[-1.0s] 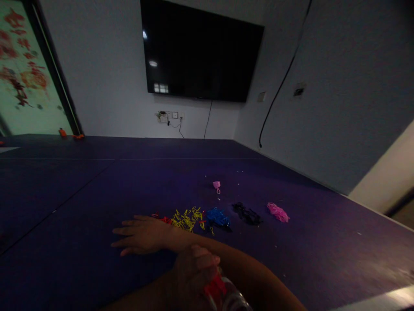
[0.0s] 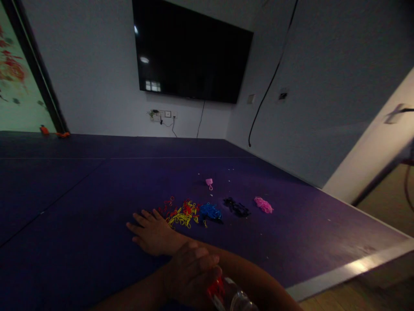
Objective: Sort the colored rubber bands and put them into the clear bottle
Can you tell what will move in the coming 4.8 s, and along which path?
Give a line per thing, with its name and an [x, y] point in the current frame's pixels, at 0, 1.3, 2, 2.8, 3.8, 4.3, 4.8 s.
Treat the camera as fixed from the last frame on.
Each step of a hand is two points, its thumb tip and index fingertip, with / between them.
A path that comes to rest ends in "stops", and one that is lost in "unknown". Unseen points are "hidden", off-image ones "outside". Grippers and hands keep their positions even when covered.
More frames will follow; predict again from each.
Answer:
clear plastic bottle: [228, 295] [181, 204] [190, 208] [191, 210] [191, 210] [185, 210] [191, 212]
red rubber bands: [178, 207] [204, 203] stops
black rubber bands: [237, 207] [237, 207] [235, 206] hidden [222, 215] [222, 215] hidden
pink rubber bands: [263, 205] [263, 205] [240, 201] hidden [218, 205] stops
left hand: [219, 300]/[223, 273] [187, 214]/[180, 203] [195, 220]/[189, 208] [196, 222]/[190, 209] [196, 222]/[190, 209] [188, 217]/[181, 207] [186, 220]/[186, 207]
right hand: [132, 241]/[128, 225] [242, 186]/[241, 182] [239, 190]/[233, 194] unknown

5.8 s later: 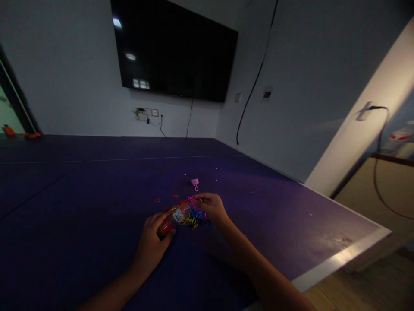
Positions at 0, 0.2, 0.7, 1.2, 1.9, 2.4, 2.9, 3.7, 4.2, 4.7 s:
clear plastic bottle: [175, 219] [175, 218] [177, 221] [177, 221] [174, 218] [166, 208] [168, 209] [169, 211] [169, 211] [173, 217]
pink rubber bands: [193, 202] [191, 204] [191, 209] [192, 210] [193, 211] [195, 205] [199, 203] [200, 205] [199, 201] [196, 202]
right hand: [193, 202]/[191, 200] [190, 205]/[189, 203] [190, 212]/[190, 209] [193, 211]/[190, 210] [195, 200]/[193, 196] [198, 204]/[191, 201] [194, 212]/[196, 218] [197, 210]/[206, 228] [189, 219]/[184, 208] [189, 212]/[184, 213]

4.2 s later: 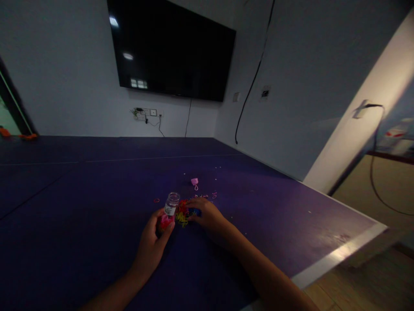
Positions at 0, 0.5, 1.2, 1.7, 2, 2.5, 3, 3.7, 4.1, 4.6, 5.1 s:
clear plastic bottle: [169, 211] [173, 217] [175, 217] [177, 219] [178, 220] [178, 219] [176, 217] [175, 217] [174, 217] [168, 210] [171, 211]
pink rubber bands: [199, 200] [196, 201] [192, 201] [190, 203] [191, 206] [190, 206] [192, 203] [200, 204] stops
right hand: [189, 218]/[184, 208] [190, 212]/[184, 213] [189, 202]/[189, 200] [189, 207]/[188, 203] [189, 210]/[191, 204] [190, 209]/[191, 202] [193, 201]/[192, 198] [198, 194]/[198, 190] [197, 196]/[191, 192] [209, 199]/[212, 191] [215, 195]/[209, 189]

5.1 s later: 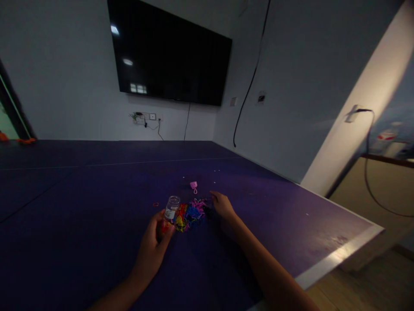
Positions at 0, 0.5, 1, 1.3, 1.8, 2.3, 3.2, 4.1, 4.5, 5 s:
clear plastic bottle: [170, 215] [170, 215] [171, 215] [171, 215] [172, 217] [176, 222] stops
pink rubber bands: [199, 206] [201, 205] [196, 205] [196, 203] [193, 204] [192, 204] stops
left hand: [172, 226]/[166, 214] [172, 227]/[166, 214] [172, 227]/[167, 214] [173, 227]/[167, 214] [173, 228]/[168, 216] [174, 231]/[172, 219] stops
right hand: [214, 198]/[208, 193] [211, 199]/[205, 194] [211, 201]/[206, 196] [207, 205]/[201, 199] [194, 216]/[192, 208] [199, 206]/[192, 205] [190, 209]/[191, 205] [190, 211]/[192, 205] [190, 210]/[190, 208] [189, 209]/[188, 207]

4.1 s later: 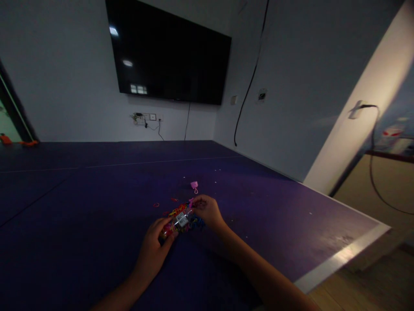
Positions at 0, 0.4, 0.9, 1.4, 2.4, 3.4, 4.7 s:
clear plastic bottle: [178, 223] [177, 222] [176, 222] [176, 221] [158, 211] [168, 219] [168, 219]
left hand: [175, 232]/[174, 220] [175, 230]/[174, 220] [175, 228]/[174, 219] [175, 228]/[174, 218] [160, 220]/[153, 209] [173, 228]/[168, 219] [174, 228]/[169, 220]
right hand: [191, 211]/[193, 205] [190, 210]/[190, 208] [190, 209]/[188, 208] [193, 203]/[191, 198] [200, 265]/[197, 264] [197, 214]/[202, 227] [196, 204]/[192, 212]

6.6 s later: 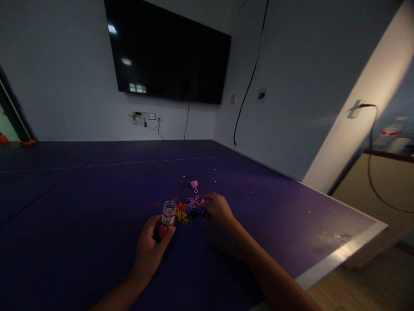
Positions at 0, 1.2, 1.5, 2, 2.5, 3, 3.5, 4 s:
clear plastic bottle: [168, 218] [173, 224] [175, 223] [175, 223] [177, 227] [176, 223] stops
pink rubber bands: [196, 202] [192, 200] [191, 200] [191, 203] [190, 206] [188, 207] [186, 207] hidden
right hand: [204, 203]/[201, 200] [195, 210]/[189, 206] [195, 204]/[190, 201] [189, 210]/[186, 207] [189, 215]/[189, 210] [187, 208]/[183, 205] [187, 206]/[182, 200] [186, 202]/[182, 199]

